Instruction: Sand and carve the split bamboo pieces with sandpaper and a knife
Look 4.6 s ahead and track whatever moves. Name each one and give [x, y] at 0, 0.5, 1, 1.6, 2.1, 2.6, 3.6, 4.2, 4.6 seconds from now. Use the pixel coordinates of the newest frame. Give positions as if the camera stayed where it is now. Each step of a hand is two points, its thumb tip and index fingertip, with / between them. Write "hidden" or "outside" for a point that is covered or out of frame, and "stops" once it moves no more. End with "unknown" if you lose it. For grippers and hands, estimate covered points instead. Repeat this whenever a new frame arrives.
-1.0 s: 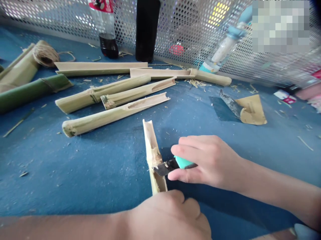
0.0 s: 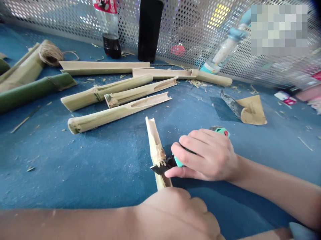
teal utility knife: [183, 157] [216, 100] [224, 111] stops
sandpaper sheet: [247, 109] [247, 109] [258, 95] [250, 109] [190, 159] [208, 153] [221, 152] [218, 137] [192, 156]
notched split bamboo piece: [163, 179] [174, 194] outside [207, 177] outside [217, 226] [228, 231] [237, 234] [202, 230]
left hand: outside outside [156, 153]/[184, 159] [165, 169]/[148, 155] [186, 222]/[170, 199] [190, 210]/[173, 189] [185, 212]/[168, 189] [196, 205]/[173, 207] [187, 205]/[172, 195]
right hand: [168, 177]/[173, 152] [205, 100]/[204, 99] [254, 106]/[296, 87] [252, 144]/[237, 151] [212, 202]/[202, 178] [224, 205]/[210, 182] [242, 194]/[224, 171] [228, 184]/[205, 155] [227, 190]/[201, 168]

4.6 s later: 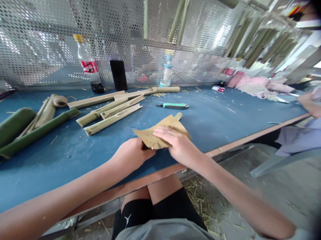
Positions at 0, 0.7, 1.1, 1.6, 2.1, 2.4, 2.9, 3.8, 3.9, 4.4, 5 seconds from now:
sandpaper sheet: [161, 133] [169, 120] [183, 108] [156, 106] [162, 101] [162, 102] [162, 96] [161, 99] stops
notched split bamboo piece: [155, 143] [160, 137] [160, 134] [150, 119] stops
pale split bamboo piece: [114, 119] [114, 119] [114, 119] [112, 117] [72, 97] [83, 95] [144, 112] stops
split bamboo piece with dark ragged end: [123, 106] [123, 106] [123, 106] [123, 106] [123, 106] [123, 106] [123, 114] [122, 133] [122, 133] [122, 133] [128, 130]
greenish split bamboo piece with node: [103, 110] [103, 110] [103, 110] [103, 110] [103, 110] [103, 110] [103, 110] [112, 112] [114, 109] [105, 115] [89, 112]
left hand: [156, 147]/[151, 150] [156, 145]/[149, 148] [152, 146]/[144, 145] [106, 125]/[95, 127] [22, 81]/[27, 76] [72, 56]/[82, 68] unknown
right hand: [175, 136]/[158, 129] [172, 134]/[160, 131] [181, 115]/[173, 114] [161, 115]/[149, 111] [164, 108]/[157, 107] [163, 111]/[155, 110] [169, 99]/[165, 103] [167, 102]/[164, 109] stops

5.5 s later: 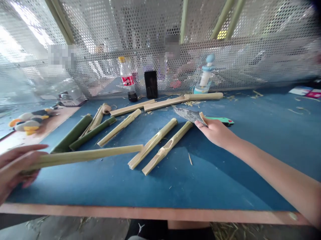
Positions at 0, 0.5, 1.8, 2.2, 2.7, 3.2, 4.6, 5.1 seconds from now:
teal utility knife: [218, 121] [218, 121] [218, 121] [218, 121] [218, 121] [218, 121] [209, 117] [196, 119]
sandpaper sheet: [192, 116] [192, 115] [248, 81] [240, 86] [243, 84] [237, 89] [237, 114] [237, 114]
notched split bamboo piece: [169, 147] [169, 147] [169, 147] [168, 138] [123, 128] [119, 135] stops
pale split bamboo piece: [153, 142] [153, 142] [153, 142] [162, 132] [118, 124] [114, 132] stops
split bamboo piece with dark ragged end: [135, 134] [116, 124] [152, 138] [156, 128] [114, 121] [107, 131] stops
greenish split bamboo piece with node: [120, 127] [120, 127] [148, 133] [149, 126] [109, 120] [107, 124] stops
thick pale bamboo tube: [204, 97] [204, 97] [204, 97] [204, 97] [204, 97] [204, 97] [152, 126] [134, 138]
right hand: [195, 122]/[195, 127] [196, 122]/[194, 125] [241, 95]/[236, 93] [234, 100]/[231, 95] [237, 98]/[236, 91] [236, 99]/[235, 93] [204, 120]/[202, 115] [196, 122]/[196, 115]

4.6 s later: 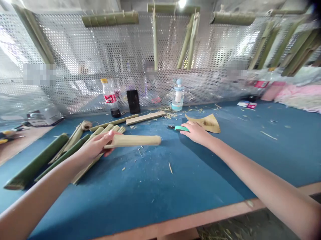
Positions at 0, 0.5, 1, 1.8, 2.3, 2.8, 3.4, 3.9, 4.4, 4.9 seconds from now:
teal utility knife: [182, 129] [176, 129] [173, 132] [178, 128] [178, 129] [160, 135] [132, 147] [135, 153] [135, 150] [135, 145]
thick pale bamboo tube: [133, 141] [113, 154] [32, 178] [112, 146] [113, 152] [105, 156] [99, 162] [102, 163] [104, 161] [105, 158]
left hand: [116, 131]/[120, 137] [94, 128]/[97, 131] [38, 120]/[64, 144] [115, 137]/[121, 144] [119, 145]/[124, 148] [118, 145]/[119, 145] [118, 150]/[117, 147] [123, 153]/[119, 148] [124, 151]/[116, 146] [125, 145]/[116, 144]
right hand: [181, 131]/[179, 127] [174, 133]/[173, 127] [170, 136]/[169, 130] [176, 130]/[175, 126] [176, 131]/[175, 126] [154, 139]/[155, 135] [124, 154]/[129, 147] [125, 161]/[131, 154] [125, 158]/[134, 149] [125, 154]/[134, 143]

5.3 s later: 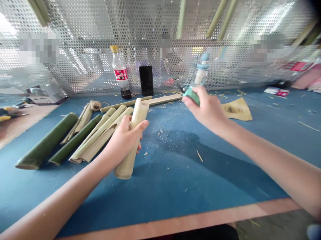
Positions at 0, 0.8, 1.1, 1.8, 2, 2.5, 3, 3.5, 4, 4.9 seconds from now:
teal utility knife: [191, 95] [164, 132] [165, 132] [164, 135] [167, 127] [167, 133] [171, 128] [169, 136] [188, 101] [167, 139]
thick pale bamboo tube: [132, 139] [135, 152] [135, 152] [138, 155] [138, 157] [141, 157] stops
left hand: [150, 122]/[140, 124] [151, 134]/[143, 139] [153, 136]/[145, 138] [157, 139]/[148, 140] [156, 140]/[147, 142] [156, 145]/[153, 135] [156, 142]/[149, 139] [158, 141]/[150, 137] [158, 143]/[149, 139] [156, 141]/[149, 140]
right hand: [181, 98]/[188, 93] [158, 137]/[161, 134] [159, 135]/[164, 131] [156, 142]/[162, 135] [161, 131]/[167, 126] [160, 138]/[166, 133] [164, 130]/[171, 127] [159, 144]/[167, 139] [183, 103]/[189, 99] [160, 146]/[163, 139]

